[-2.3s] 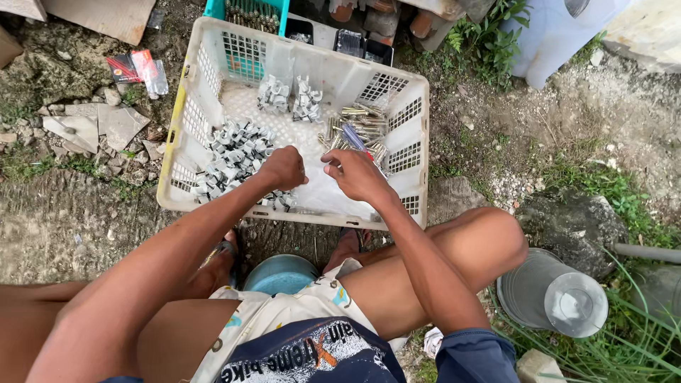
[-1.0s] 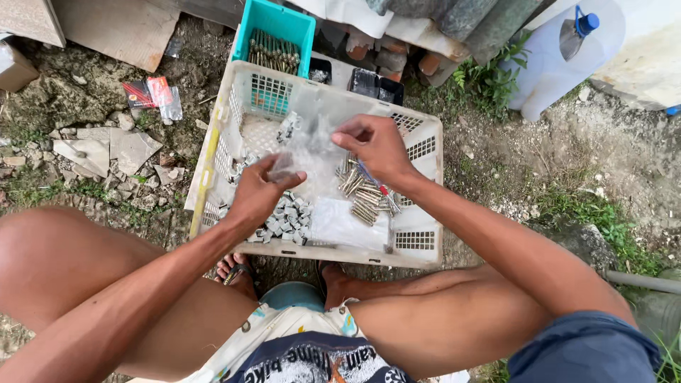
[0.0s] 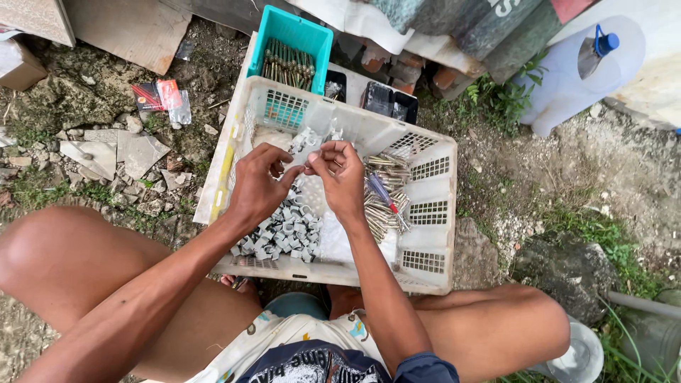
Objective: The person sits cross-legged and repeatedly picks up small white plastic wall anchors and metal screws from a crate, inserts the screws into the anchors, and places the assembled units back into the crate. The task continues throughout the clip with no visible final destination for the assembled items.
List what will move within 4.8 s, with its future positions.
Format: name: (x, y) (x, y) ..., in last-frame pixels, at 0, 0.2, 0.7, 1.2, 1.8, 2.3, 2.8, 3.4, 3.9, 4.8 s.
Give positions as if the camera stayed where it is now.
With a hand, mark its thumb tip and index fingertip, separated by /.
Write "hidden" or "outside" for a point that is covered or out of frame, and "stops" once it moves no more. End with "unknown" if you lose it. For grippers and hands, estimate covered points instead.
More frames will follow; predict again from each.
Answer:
small clear plastic bag: (305, 176) (303, 176) (288, 159) (283, 156) (288, 161) (289, 158) (280, 138) (293, 167) (285, 165) (284, 162)
white plastic cable clip: hidden hidden hidden hidden hidden hidden (290, 192) (310, 172) (301, 172) (297, 156)
left hand: (301, 169)/(291, 163) (305, 168)/(288, 167) (274, 159)/(274, 159) (271, 152)/(269, 157) (272, 160)/(258, 171) (272, 158)/(275, 158) (259, 132)/(263, 142) (279, 161)/(284, 158) (272, 156)/(277, 150) (272, 149)/(276, 145)
right hand: (311, 155)/(321, 147) (309, 158)/(317, 144) (307, 157)/(291, 139) (295, 158)/(294, 128) (327, 141)/(321, 148) (283, 211)/(280, 199) (289, 198)/(287, 189) (306, 164)/(307, 160) (307, 162)/(302, 154) (302, 152)/(304, 146)

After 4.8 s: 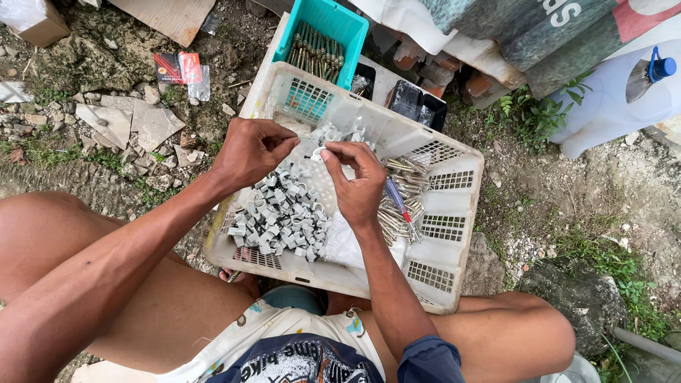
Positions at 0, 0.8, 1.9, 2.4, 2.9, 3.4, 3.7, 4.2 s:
white plastic cable clip: hidden (307, 191) (303, 168) (293, 168) hidden hidden hidden hidden
white plastic cable clip: hidden hidden hidden hidden hidden (299, 205) (300, 192) (293, 159)
right hand: (324, 151)/(327, 145) (306, 202)/(302, 186) (303, 175)/(305, 159) (291, 172)/(288, 158) (318, 164)/(320, 162) (301, 211)/(300, 201) (299, 200)/(296, 182) (308, 162)/(300, 148)

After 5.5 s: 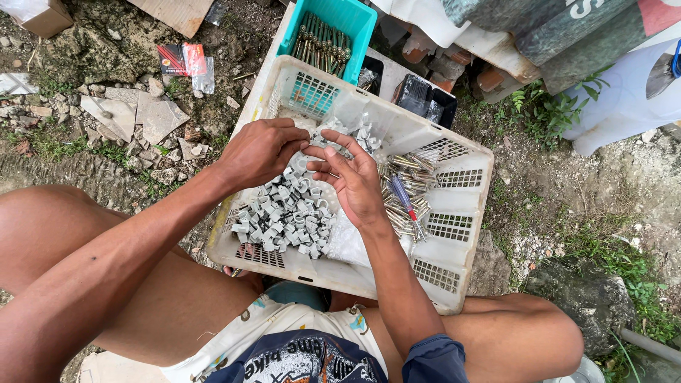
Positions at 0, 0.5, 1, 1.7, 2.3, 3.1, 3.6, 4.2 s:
white plastic cable clip: hidden hidden hidden (313, 193) (308, 168) hidden hidden hidden
right hand: (328, 150)/(324, 132) (323, 152)/(322, 136) (339, 145)/(335, 137) (315, 203)/(316, 191) (312, 176)/(308, 173) (299, 214)/(299, 193) (316, 203)/(312, 186) (318, 200)/(315, 179)

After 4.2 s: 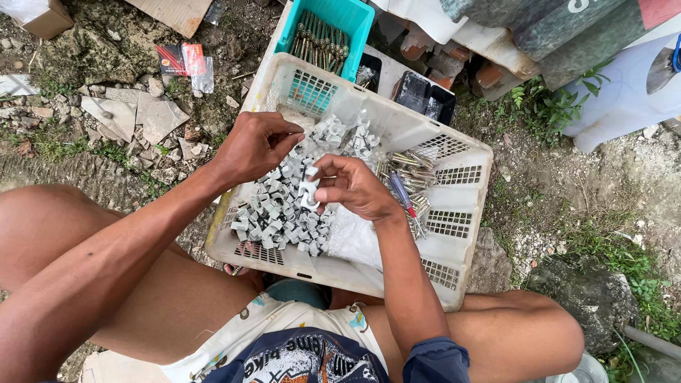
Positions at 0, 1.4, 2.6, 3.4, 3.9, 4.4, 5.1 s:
white plastic cable clip: (309, 196) (297, 195) (301, 197) (300, 201) (309, 160) hidden hidden
white plastic cable clip: (311, 171) (293, 154) hidden hidden hidden hidden hidden
right hand: (316, 197)/(312, 176) (300, 195)/(289, 158) (300, 198)/(297, 149) (298, 204)/(293, 152) (308, 165)/(315, 149) (319, 154)/(319, 147) (310, 207)/(309, 196)

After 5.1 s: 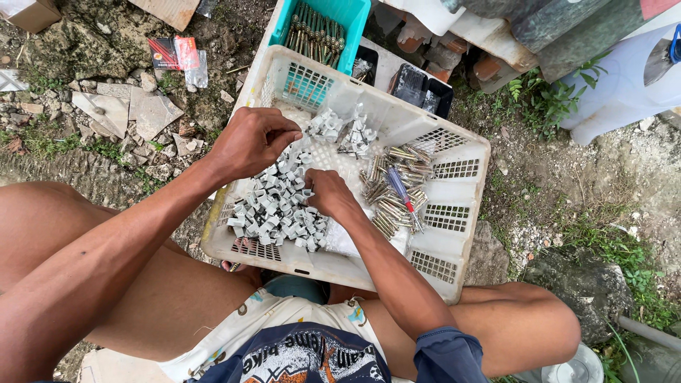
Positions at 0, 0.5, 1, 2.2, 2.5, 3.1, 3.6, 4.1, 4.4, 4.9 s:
white plastic cable clip: (306, 193) (310, 186) (305, 176) (294, 165) (289, 156) hidden hidden hidden hidden hidden
white plastic cable clip: hidden hidden hidden hidden hidden hidden (301, 176) (310, 177) (300, 179) (297, 156)
right hand: (307, 203)/(306, 191) (313, 196)/(315, 183) (311, 182)/(302, 171) (302, 163)/(294, 152) (307, 162)/(299, 150) (317, 152)/(314, 147) (301, 186)/(298, 171) (309, 177)/(307, 168) (307, 177)/(304, 167) (305, 157)/(306, 155)

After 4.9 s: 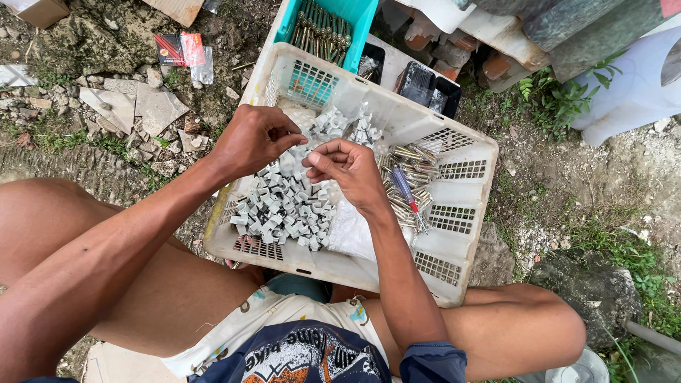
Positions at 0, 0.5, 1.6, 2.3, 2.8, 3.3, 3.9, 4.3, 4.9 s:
white plastic cable clip: hidden (322, 181) (305, 164) (298, 163) (303, 156) (314, 165) (327, 175) (324, 173) (307, 159)
right hand: (310, 157)/(310, 154) (314, 192)/(315, 179) (310, 171)/(307, 162) (301, 171)/(298, 154) (306, 153)/(310, 138) (314, 148)/(314, 141) (328, 143)/(328, 135) (321, 184)/(325, 172) (302, 169)/(310, 155)

